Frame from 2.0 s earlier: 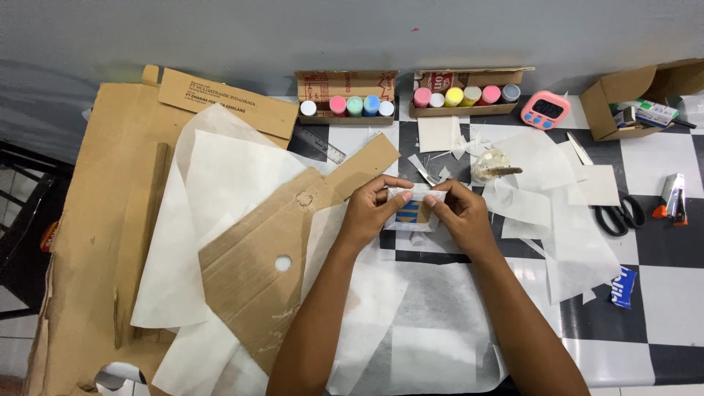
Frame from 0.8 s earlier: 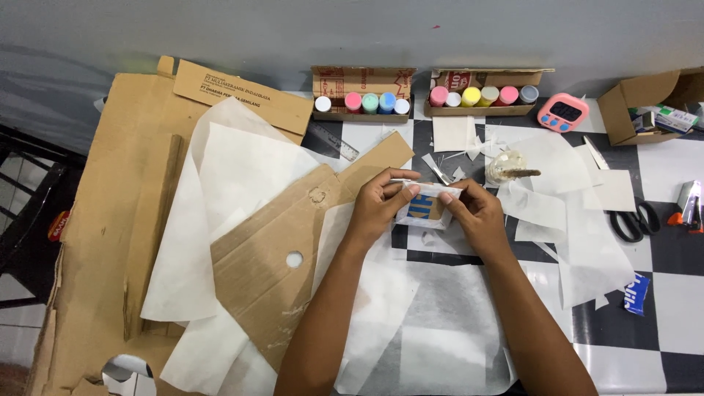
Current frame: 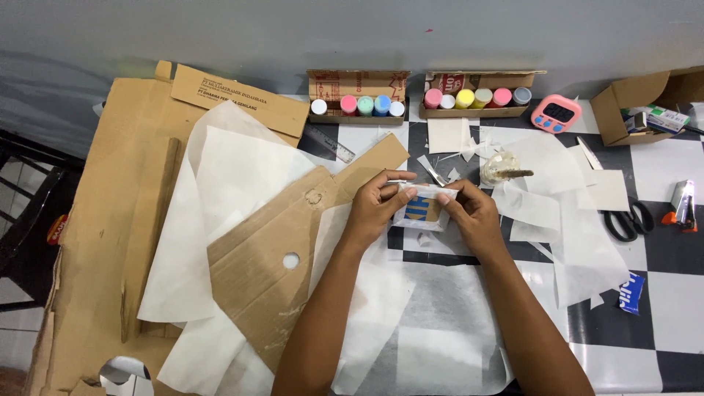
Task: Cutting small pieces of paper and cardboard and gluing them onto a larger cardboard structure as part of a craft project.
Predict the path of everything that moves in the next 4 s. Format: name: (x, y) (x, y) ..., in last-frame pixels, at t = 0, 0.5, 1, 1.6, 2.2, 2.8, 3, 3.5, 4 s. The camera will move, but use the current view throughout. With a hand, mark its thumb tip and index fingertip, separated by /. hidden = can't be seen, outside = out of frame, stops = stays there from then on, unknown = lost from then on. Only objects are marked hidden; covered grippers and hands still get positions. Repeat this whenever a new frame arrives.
white paper-covered cardboard square: (421, 207) (420, 207) (420, 207) (420, 205) (420, 206) (426, 201) (431, 192) (420, 197) (414, 216)
left hand: (417, 192)/(418, 174) (417, 191)/(419, 175) (414, 187)/(417, 168) (404, 180)/(411, 166) (405, 181)/(411, 166) (418, 210)/(427, 170) (419, 194)/(414, 161) (410, 199)/(406, 164) (379, 182)/(365, 155)
right hand: (436, 196)/(435, 196) (436, 199)/(436, 195) (442, 193)/(437, 195) (441, 194)/(438, 196) (434, 201)/(434, 198) (439, 203)/(438, 195) (449, 202)/(444, 197) (441, 198)/(439, 186) (424, 210)/(427, 201)

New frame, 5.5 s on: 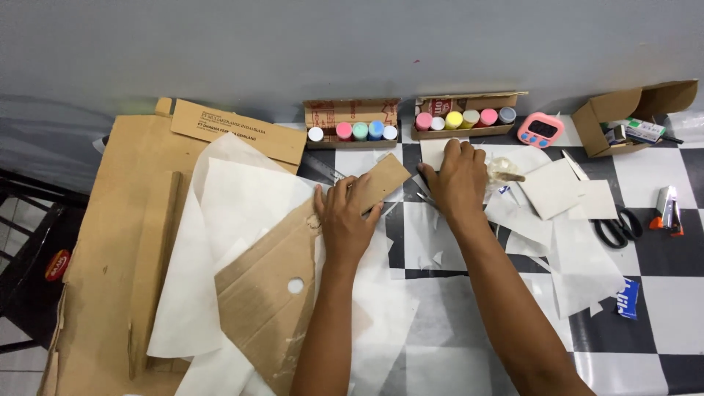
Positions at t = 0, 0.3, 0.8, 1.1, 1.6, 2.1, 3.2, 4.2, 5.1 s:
white paper-covered cardboard square: (552, 188) (552, 188) (552, 188) (552, 188) (552, 188) (552, 188) (424, 208) (554, 196) (554, 196)
white paper-covered cardboard square: (436, 153) (427, 174) (450, 172) (449, 196) (595, 181) (555, 189) (433, 210) (577, 203) (449, 220)
brown cardboard sheet with round hole: (292, 277) (292, 277) (292, 277) (293, 271) (301, 271) (301, 271) (305, 271) (287, 273) (289, 274)
left hand: (378, 207)/(367, 175) (378, 208)/(367, 174) (377, 207)/(368, 175) (389, 208)/(384, 175) (404, 212)/(399, 191) (398, 210)/(396, 190) (405, 211)/(422, 206) (356, 199)/(341, 190) (398, 214)/(395, 214)
right hand: (424, 170)/(450, 154) (417, 197)/(447, 149) (465, 176)/(464, 162) (448, 210)/(458, 192) (590, 189)/(627, 179) (531, 208)/(560, 195) (431, 239)/(438, 214) (550, 221)/(587, 211) (459, 243)/(449, 218)

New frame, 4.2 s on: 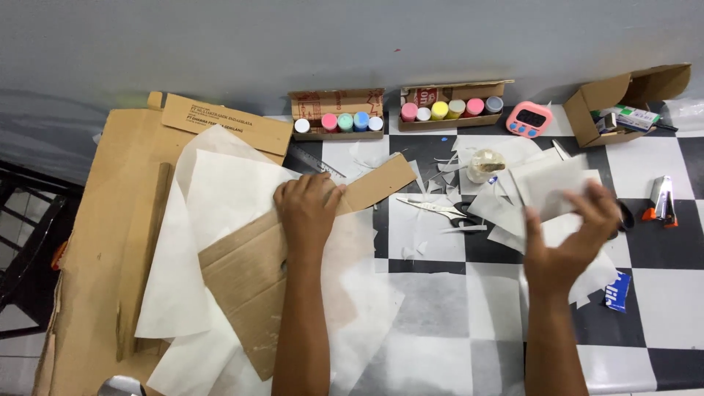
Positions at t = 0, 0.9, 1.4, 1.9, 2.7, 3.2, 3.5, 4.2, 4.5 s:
white paper-covered cardboard square: (556, 187) (426, 205) (439, 202) (373, 266) (462, 244) (381, 244) (385, 237) (382, 270) (411, 269)
brown cardboard sheet with round hole: (275, 260) (271, 258) (264, 256) (258, 246) (275, 237) (293, 260) (305, 245) (304, 209) (305, 207)
left hand: (343, 187)/(328, 178) (376, 198)/(375, 200) (372, 201)/(370, 201) (346, 172)/(342, 170) (313, 137)/(306, 138) (377, 186)/(367, 160) (434, 340)/(435, 348) (357, 267)/(363, 267) (353, 262)/(351, 248)
right hand: (531, 207)/(567, 196) (441, 230)/(430, 204) (454, 225)/(443, 198) (384, 277)/(383, 271) (471, 261)/(490, 242) (390, 249)/(392, 247) (395, 244)/(395, 240) (390, 274)/(392, 272) (426, 272)/(426, 265)

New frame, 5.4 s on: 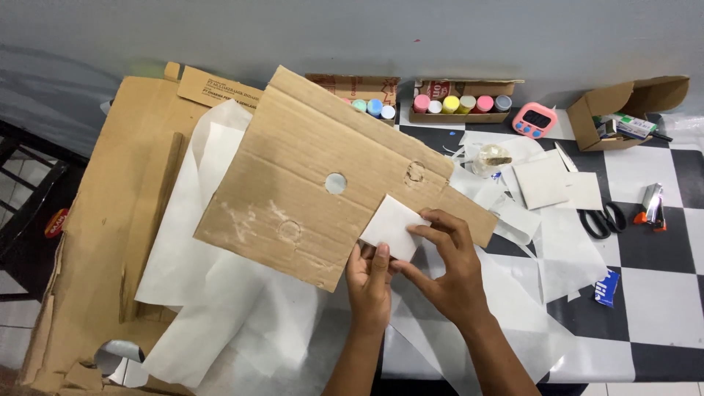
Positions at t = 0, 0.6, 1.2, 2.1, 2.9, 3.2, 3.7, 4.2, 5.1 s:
white paper-covered cardboard square: (394, 229) (398, 235) (397, 244) (383, 241) (392, 250) (383, 247) (366, 243) (328, 240) (345, 244)
brown cardboard sheet with round hole: (331, 184) (325, 199) (321, 206) (310, 208) (318, 210) (313, 208) (297, 205) (266, 190) (284, 188)
left hand: (382, 246)/(374, 220) (372, 255)/(385, 234) (388, 268)/(383, 239) (369, 252)/(369, 233) (389, 250)/(384, 223) (383, 246)/(386, 226) (366, 242)/(365, 225) (330, 238)/(318, 218) (347, 245)/(334, 224)
right hand: (397, 260)/(412, 227) (405, 273)/(415, 237) (407, 279)/(411, 249) (398, 279)/(425, 232) (393, 279)/(420, 232) (386, 275)/(407, 231) (385, 281)/(403, 222) (483, 252)/(486, 233) (464, 234)/(458, 218)

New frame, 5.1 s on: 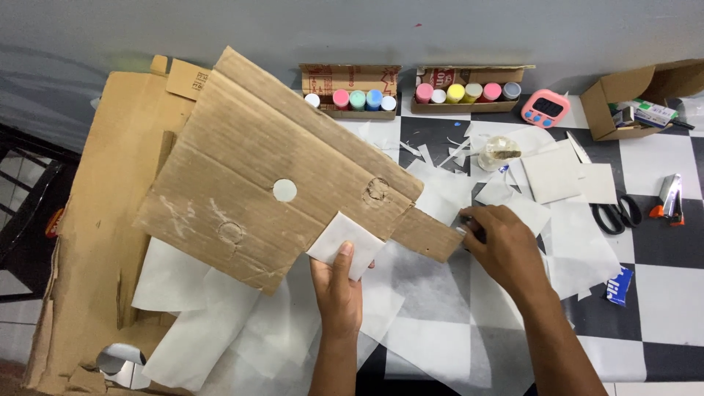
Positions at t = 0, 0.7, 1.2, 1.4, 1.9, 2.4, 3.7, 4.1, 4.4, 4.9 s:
white paper-covered cardboard square: (345, 245) (344, 245) (346, 246) (345, 247) (346, 248) (368, 245) (382, 251) (383, 253) (383, 252) (388, 262)
brown cardboard sheet with round hole: (280, 187) (280, 193) (282, 193) (282, 194) (285, 191) (310, 177) (327, 174) (329, 174) (331, 174) (344, 176)
black-handled scissors: (471, 224) (503, 253) (478, 268) (480, 268) (536, 258) (449, 289) (440, 277) (438, 281) (438, 279) (437, 292)
left hand: (347, 247)/(334, 224) (344, 245)/(328, 220) (346, 247)/(324, 218) (346, 247)/(324, 218) (346, 248)/(325, 220) (367, 246)/(357, 223) (383, 252)/(373, 223) (384, 254)/(375, 227) (386, 254)/(373, 228) (392, 250)/(383, 234)
right hand: (470, 233)/(465, 215) (522, 285)/(525, 267) (498, 293)/(496, 272) (496, 289)/(504, 265) (536, 291)/(534, 258) (459, 326)/(444, 293) (455, 297)/(433, 278) (443, 314)/(429, 284) (440, 309)/(436, 287) (432, 318)/(427, 294)

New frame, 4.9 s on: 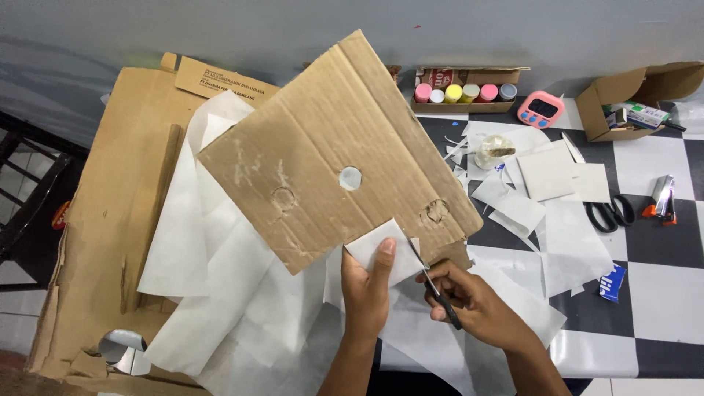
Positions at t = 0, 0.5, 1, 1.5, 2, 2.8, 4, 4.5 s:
white paper-covered cardboard square: (384, 253) (381, 255) (382, 258) (380, 260) (384, 264) (386, 268) (382, 247) (439, 240)
brown cardboard sheet with round hole: (343, 169) (335, 172) (334, 173) (333, 174) (340, 176) (340, 178) (308, 198) (345, 241)
black-handled scissors: (432, 285) (429, 280) (430, 282) (427, 281) (428, 281) (431, 280) (451, 247) (502, 215)
left hand: (388, 241)/(380, 226) (383, 246)/(374, 228) (385, 248)/(381, 237) (384, 252)/(370, 227) (389, 252)/(386, 249) (391, 256)/(388, 244) (373, 251)/(357, 228) (395, 340)/(384, 290)
right hand: (427, 310)/(423, 288) (428, 313)/(434, 282) (423, 312)/(433, 311) (421, 313)/(430, 309) (421, 310)/(430, 306) (425, 309)/(445, 308) (425, 290)/(428, 264) (448, 244)/(458, 229)

